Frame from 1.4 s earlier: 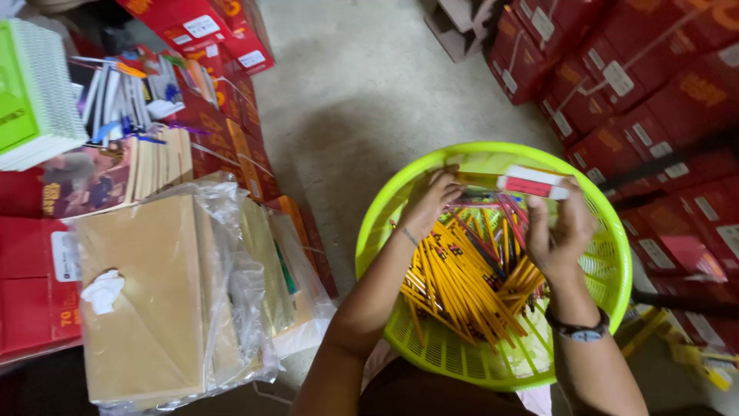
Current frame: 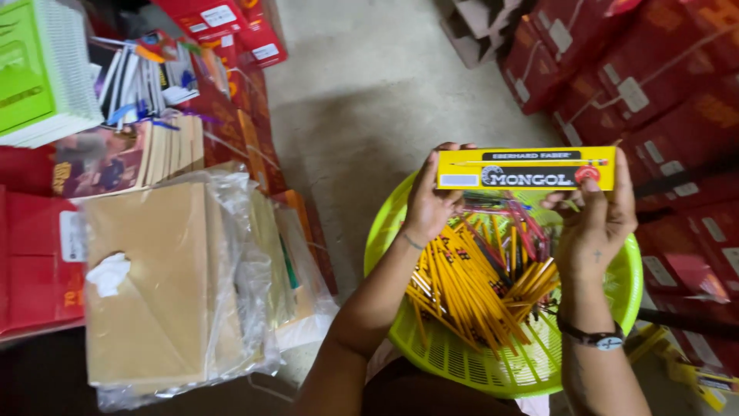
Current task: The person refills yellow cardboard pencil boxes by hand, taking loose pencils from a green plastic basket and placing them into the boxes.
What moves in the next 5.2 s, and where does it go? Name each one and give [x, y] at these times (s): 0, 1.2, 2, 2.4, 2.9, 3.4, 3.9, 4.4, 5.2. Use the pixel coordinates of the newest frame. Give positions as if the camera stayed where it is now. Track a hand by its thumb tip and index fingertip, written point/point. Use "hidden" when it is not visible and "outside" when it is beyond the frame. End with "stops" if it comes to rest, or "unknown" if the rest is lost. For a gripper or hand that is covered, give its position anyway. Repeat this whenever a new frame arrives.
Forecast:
yellow Mongol pencil box: [525, 169] [528, 171] [530, 172] [524, 176] [545, 180] [493, 211] [488, 216] stops
left hand: [430, 156]/[455, 149] [434, 164]/[453, 140] [435, 164]/[455, 143] [435, 168]/[446, 159] [450, 175]/[465, 163] [467, 203]/[478, 199] [480, 204]/[483, 190] [481, 205]/[490, 194] [489, 202]/[491, 190]
right hand: [590, 180]/[614, 148] [596, 180]/[614, 150] [597, 180]/[619, 148] [593, 185]/[612, 152] [612, 184]/[641, 155] [518, 199]/[517, 175] [508, 215]/[507, 199] [519, 204]/[517, 193] [516, 204]/[512, 193]

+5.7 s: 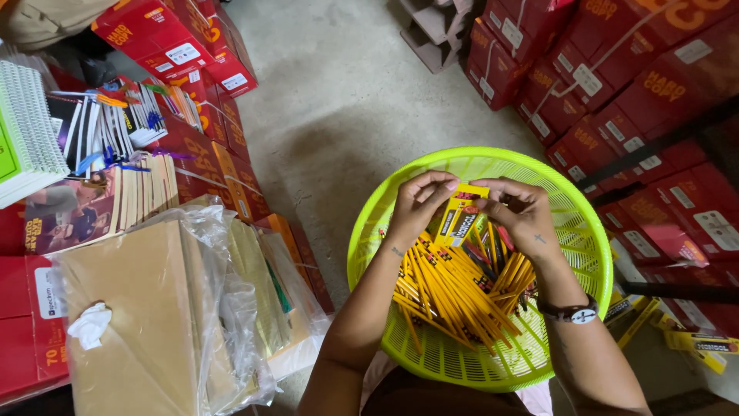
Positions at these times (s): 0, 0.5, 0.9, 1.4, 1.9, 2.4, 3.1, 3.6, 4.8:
yellow Mongol pencil box: [461, 215] [457, 213] [456, 214] [456, 215] [454, 212] [453, 214] [454, 216] [454, 216] [507, 165]
left hand: [451, 186]/[455, 183] [452, 184]/[453, 176] [453, 185]/[454, 177] [454, 183]/[452, 177] [448, 185]/[451, 175] [448, 188]/[451, 178] [450, 189]/[452, 181] [453, 189]/[454, 181] [425, 178]/[438, 162]
right hand: [483, 203]/[475, 188] [475, 197]/[472, 181] [481, 192]/[473, 180] [478, 190]/[474, 179] [479, 188]/[472, 178] [478, 186]/[473, 178] [482, 191]/[476, 182] [478, 195]/[477, 181] [574, 155]/[583, 133]

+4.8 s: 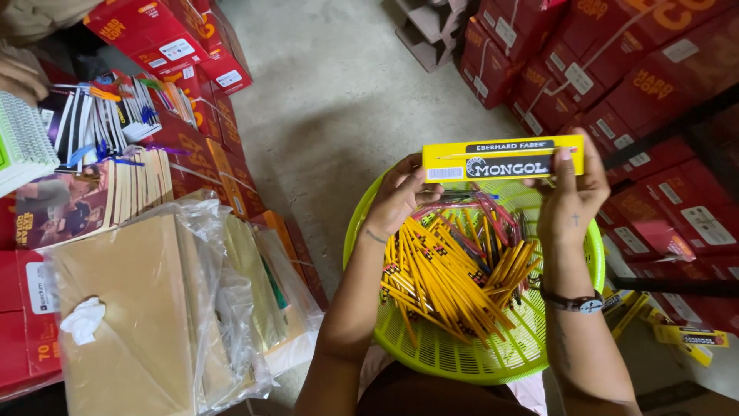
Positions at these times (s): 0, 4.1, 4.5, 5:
green plastic basket: hidden [480, 221] [473, 237] [491, 259]
left hand: [420, 173]/[433, 156] [392, 167]/[360, 169] [383, 177]/[355, 179] [408, 160]/[385, 150]

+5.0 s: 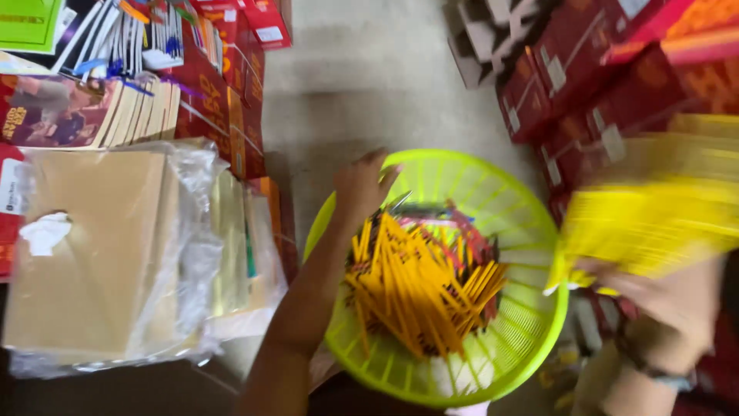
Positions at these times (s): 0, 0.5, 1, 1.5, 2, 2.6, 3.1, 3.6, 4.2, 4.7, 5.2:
green plastic basket: [436, 277] [451, 330] stops
yellow Mongol pencil box: hidden [413, 227] [412, 200] [482, 239] [441, 256] [438, 251] [436, 247] [437, 232] [428, 228] [433, 235] [447, 247]
left hand: [400, 168]/[385, 156] [383, 194]/[397, 178] [359, 184]/[356, 161] [453, 275]/[447, 221] [440, 255]/[454, 234] [438, 255]/[435, 221] [442, 247]/[438, 215] [435, 233]/[448, 221] [441, 232]/[433, 197] [451, 244]/[437, 211] [462, 269]/[456, 222]
right hand: [590, 269]/[603, 229] [428, 270]/[437, 227] [450, 245]/[453, 191] [486, 224]/[496, 209] [454, 234]/[470, 236] [459, 229]/[455, 226] [459, 235]/[454, 228] [464, 228]/[464, 221] [441, 258]/[438, 249] [444, 277]/[444, 271] [703, 241]/[720, 230]

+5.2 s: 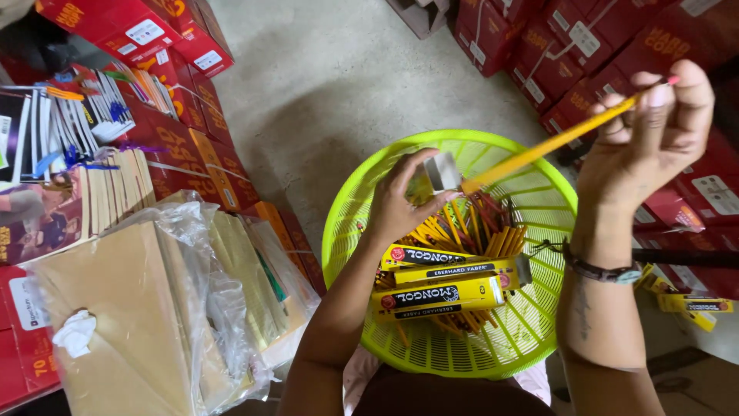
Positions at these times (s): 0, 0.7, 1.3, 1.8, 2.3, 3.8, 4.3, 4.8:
yellow Mongol pencil box: [432, 179] [448, 210] [411, 173] [407, 172] [435, 196] [433, 192] [438, 200] [426, 112]
yellow pencil with red eraser: [566, 136] [499, 164] hidden hidden hidden hidden hidden hidden
left hand: [452, 194]/[433, 151] [457, 224]/[457, 183] [428, 175]/[418, 154] [425, 178]/[409, 146] [454, 218]/[449, 174] [448, 208]/[426, 139] [445, 221]/[414, 142] [294, 172]/[351, 114]
right hand: [661, 89]/[673, 75] [551, 121]/[553, 107] [442, 203]/[438, 198] [448, 191]/[440, 167] [573, 89]/[617, 46] [447, 171]/[437, 166] [453, 194]/[437, 187] [504, 125]/[494, 121]

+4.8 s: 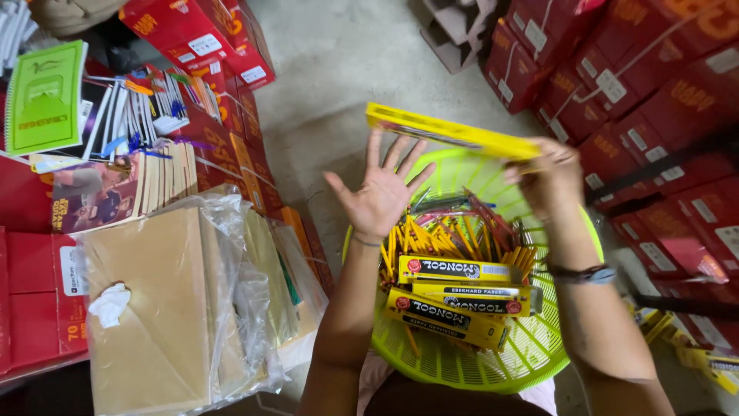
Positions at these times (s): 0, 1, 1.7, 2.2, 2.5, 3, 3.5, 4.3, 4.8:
yellow Mongol pencil box: [453, 133] [360, 158] [353, 169] [352, 169] [347, 172] [351, 172] [344, 172] [353, 168] [351, 172]
yellow pencil with red eraser: hidden hidden [471, 163] [476, 180] [441, 220] [392, 217] hidden hidden hidden
yellow pencil with red eraser: hidden hidden hidden hidden hidden hidden hidden [439, 206] [471, 191]
left hand: [332, 170]/[387, 126] [325, 146]/[332, 144] [316, 146]/[330, 143] [322, 144]/[344, 147] [319, 145]/[338, 144] stops
right hand: [524, 151]/[516, 146] [425, 214]/[423, 203] [472, 162]/[496, 137] [483, 175]/[539, 152] [469, 230]/[495, 217] [409, 239]/[402, 221] [407, 210]/[405, 202] [465, 168]/[466, 151] [536, 196]/[563, 185]

